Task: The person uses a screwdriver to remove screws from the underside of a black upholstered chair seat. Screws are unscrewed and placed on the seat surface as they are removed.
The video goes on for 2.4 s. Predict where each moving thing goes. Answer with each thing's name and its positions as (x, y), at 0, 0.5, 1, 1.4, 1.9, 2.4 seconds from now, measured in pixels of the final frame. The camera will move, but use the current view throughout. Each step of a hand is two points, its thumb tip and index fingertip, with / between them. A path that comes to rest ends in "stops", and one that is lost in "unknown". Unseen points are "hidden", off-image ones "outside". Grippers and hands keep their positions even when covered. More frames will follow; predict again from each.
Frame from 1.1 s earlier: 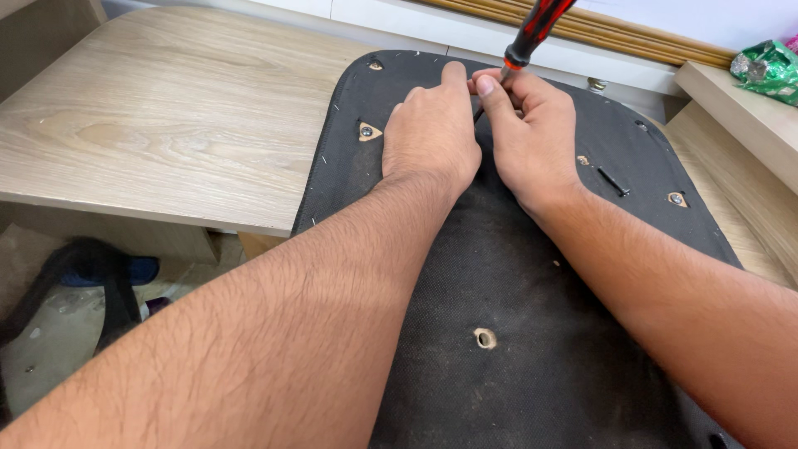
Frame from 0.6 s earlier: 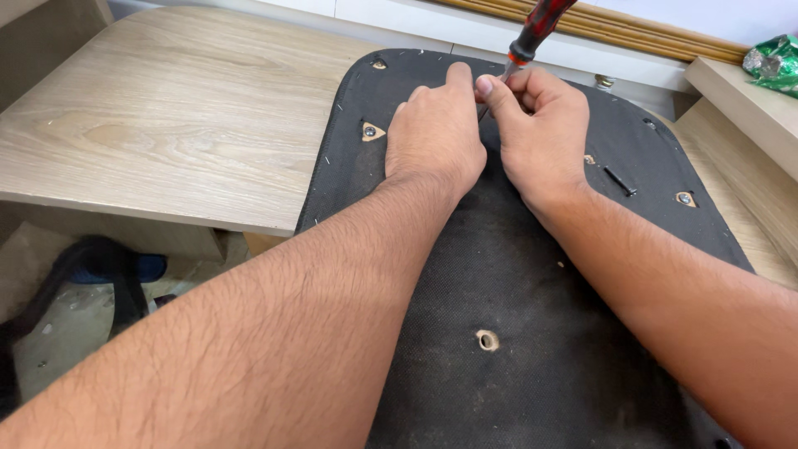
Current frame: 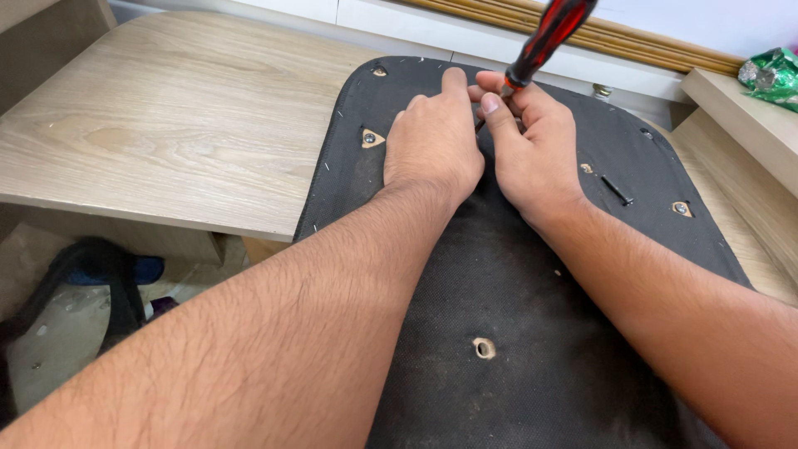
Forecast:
red and black screwdriver: (532, 56) (576, 53) (614, 77) (650, 103) outside outside
left hand: (463, 132)/(453, 97) (462, 147)/(456, 103) (479, 166)/(466, 135) (407, 151)/(391, 120) (377, 137)/(375, 132) (383, 145)/(379, 130)
right hand: (490, 98)/(481, 84) (499, 97)/(485, 86) (536, 90)/(520, 95) (570, 111)/(553, 115) (713, 120)/(695, 124) (782, 164)/(767, 166)

